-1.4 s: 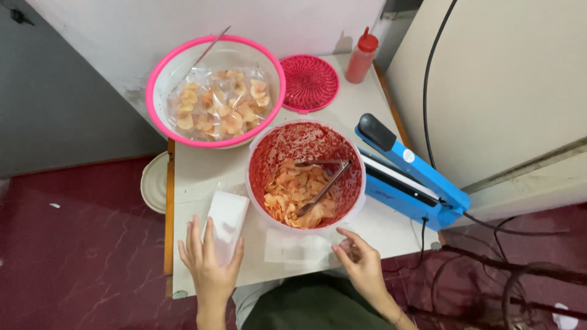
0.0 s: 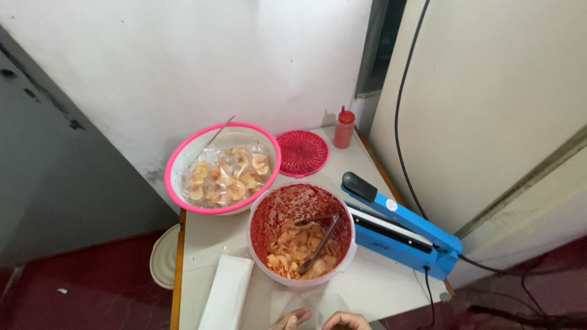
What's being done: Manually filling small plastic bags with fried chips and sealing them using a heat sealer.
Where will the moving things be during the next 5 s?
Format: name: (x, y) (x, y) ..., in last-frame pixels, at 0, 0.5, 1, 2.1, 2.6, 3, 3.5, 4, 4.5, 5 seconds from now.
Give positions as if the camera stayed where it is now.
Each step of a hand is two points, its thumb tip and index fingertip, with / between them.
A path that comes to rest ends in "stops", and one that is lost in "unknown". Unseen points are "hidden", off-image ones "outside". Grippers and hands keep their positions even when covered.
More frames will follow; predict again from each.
small clear plastic bag: hidden (310, 308) (307, 314) (303, 323) outside (303, 320) (299, 312) (300, 312) (297, 311) (295, 312)

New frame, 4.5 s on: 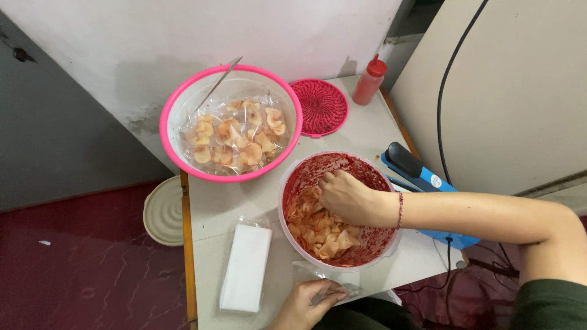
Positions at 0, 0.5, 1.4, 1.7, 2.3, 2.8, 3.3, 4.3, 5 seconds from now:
small clear plastic bag: (327, 284) (327, 286) (317, 303) (290, 289) (314, 233) (308, 218) (299, 214) (286, 195) (287, 207)
metal tongs: hidden hidden (319, 193) (339, 182) (426, 211) (424, 202) (399, 198) (410, 148) (407, 135)
small fried chip: hidden hidden hidden (297, 196) (334, 216) (336, 203) (314, 200) (285, 178) hidden
left hand: (344, 296)/(345, 295) (345, 300)/(346, 299) (340, 323)/(340, 321) (285, 291)/(285, 294) (316, 235)/(304, 226) (311, 216)/(297, 210) (308, 202)/(293, 197) (300, 195)/(301, 169) (268, 191)/(285, 185)
right hand: (332, 203)/(333, 199) (324, 199)/(326, 197) (332, 194)/(335, 192) (364, 185)/(340, 174) (452, 223)/(447, 197) (445, 210)/(442, 191) (423, 205)/(416, 186) (419, 183)/(423, 130) (413, 169)/(426, 117)

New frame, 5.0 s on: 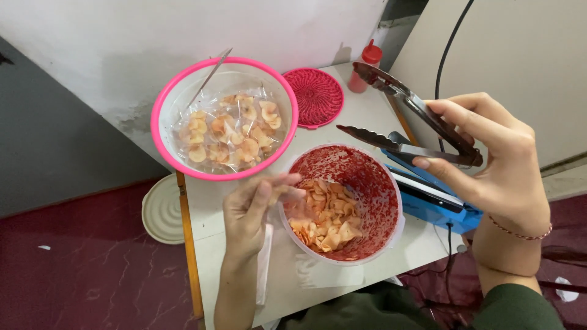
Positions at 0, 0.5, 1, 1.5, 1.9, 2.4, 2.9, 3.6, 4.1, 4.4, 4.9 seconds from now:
small clear plastic bag: (289, 204) (284, 244) (293, 229) (303, 224) (303, 221) (303, 219) (303, 216) (282, 206) (286, 200) stops
metal tongs: (410, 124) (366, 177) (360, 206) (356, 226) (357, 218) (352, 221) (360, 209) (418, 161) (402, 190) (401, 190) (400, 179)
small fried chip: hidden hidden (299, 237) (304, 239) (308, 230) (308, 229) (308, 228) hidden hidden hidden hidden
large pale curled chip: hidden hidden hidden hidden hidden hidden (336, 226) (341, 143) (321, 188) (318, 188) (318, 169)
left hand: (269, 188)/(285, 181) (272, 244)/(275, 235) (254, 212)/(275, 216) (282, 211)/(285, 194) (279, 206)/(282, 188) (276, 203)/(278, 183) (279, 199)/(280, 181) (300, 201)/(287, 198) (297, 191)/(281, 195) (301, 186)/(282, 194) (289, 188)/(283, 188)
right hand: (417, 160)/(429, 104) (386, 190)/(369, 162) (371, 208)/(360, 198) (365, 216)/(359, 207) (363, 210)/(359, 203) (355, 208)/(359, 211) (392, 205)/(382, 202) (438, 176)/(438, 145) (432, 204)/(430, 173) (427, 198)/(423, 174) (424, 186)/(421, 168)

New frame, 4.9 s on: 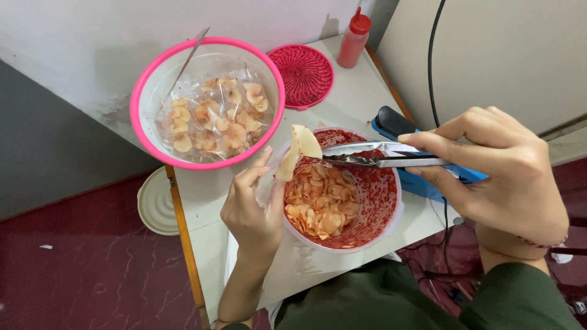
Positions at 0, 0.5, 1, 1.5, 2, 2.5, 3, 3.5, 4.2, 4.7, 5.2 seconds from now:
metal tongs: (385, 155) (382, 155) (382, 162) (382, 156) (383, 166) (374, 165) (372, 165) (368, 173) (360, 181) (375, 178) (369, 178)
large pale curled chip: (299, 150) (298, 148) (297, 155) (295, 157) (298, 167) (295, 169) (289, 167) (293, 162) (291, 169) (284, 169) (289, 171)
left hand: (273, 172)/(265, 172) (280, 171)/(267, 174) (287, 170)/(274, 169) (289, 170)/(275, 167) (291, 174)/(271, 169) (299, 178)/(281, 168) (292, 181)/(290, 170) (279, 179)/(275, 152) (281, 171)/(273, 154) (276, 185)/(271, 153) (291, 183)/(278, 154)
right hand: (410, 160)/(407, 141) (424, 153)/(408, 143) (421, 164)/(405, 150) (420, 160)/(407, 144) (423, 180)/(408, 142) (415, 157)/(402, 151) (415, 159)/(398, 149) (401, 184)/(385, 147) (400, 175)/(373, 159) (415, 188)/(398, 160) (415, 172)/(388, 161)

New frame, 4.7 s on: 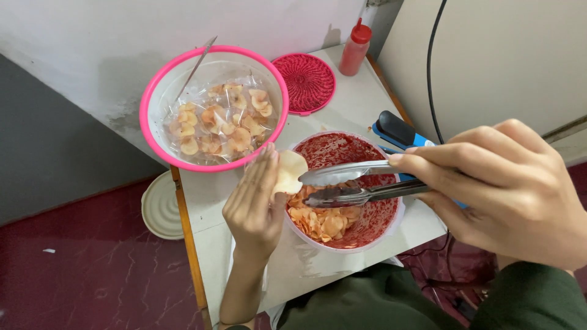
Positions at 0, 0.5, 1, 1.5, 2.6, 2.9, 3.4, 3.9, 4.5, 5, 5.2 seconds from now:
small clear plastic bag: (278, 186) (282, 188) (290, 184) (277, 193) (297, 186) (296, 187) (287, 194) (268, 201) (266, 204) stops
metal tongs: (376, 181) (370, 180) (364, 184) (365, 179) (352, 180) (347, 181) (346, 174) (370, 168) (378, 173) (384, 168) (383, 170)
large pale curled chip: (288, 172) (293, 174) (294, 176) (284, 179) (299, 181) (298, 183) (296, 186) (275, 187) (270, 187) stops
left hand: (280, 187)/(276, 157) (295, 186)/(282, 158) (289, 186)/(285, 160) (288, 190)/(274, 160) (311, 198)/(297, 163) (316, 203)/(297, 167) (298, 202)/(293, 165) (294, 198)/(276, 162) (307, 201)/(259, 164) (311, 201)/(258, 168) (309, 198)/(256, 169)
right hand: (414, 190)/(398, 163) (414, 175)/(388, 164) (411, 182)/(378, 165) (413, 172)/(383, 161) (381, 172)/(363, 160) (367, 177)/(358, 163) (395, 165)/(362, 148) (416, 173)/(397, 146) (415, 181)/(395, 154) (413, 180)/(396, 149) (415, 180)/(398, 149)

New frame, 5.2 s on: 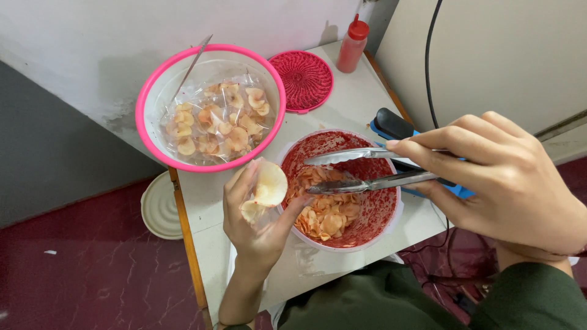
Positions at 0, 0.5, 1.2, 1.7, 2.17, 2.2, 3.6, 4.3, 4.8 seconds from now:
small clear plastic bag: (262, 206) (260, 211) (268, 205) (268, 203) (262, 213) (262, 217) (260, 215) (259, 208) (275, 201)
metal tongs: (381, 169) (368, 167) (356, 176) (356, 175) (392, 160) (391, 157) (392, 142) (389, 141) (371, 192)
large pale curled chip: (266, 189) (263, 192) (261, 185) (263, 183) (266, 197) (267, 199) (258, 210) (259, 200) (274, 187)
left hand: (307, 198)/(252, 169) (308, 207)/(255, 167) (310, 208)/(269, 161) (307, 205)/(272, 159) (306, 199)/(253, 171) (304, 198)/(255, 174) (293, 190)/(264, 172) (293, 189)/(255, 159) (296, 193)/(279, 155)
right hand: (413, 178)/(395, 147) (404, 167)/(386, 147) (393, 168)/(380, 161) (394, 171)/(381, 162) (418, 174)/(424, 137) (417, 173)/(425, 134) (404, 165)/(410, 122) (400, 165)/(405, 121) (408, 196)/(394, 165)

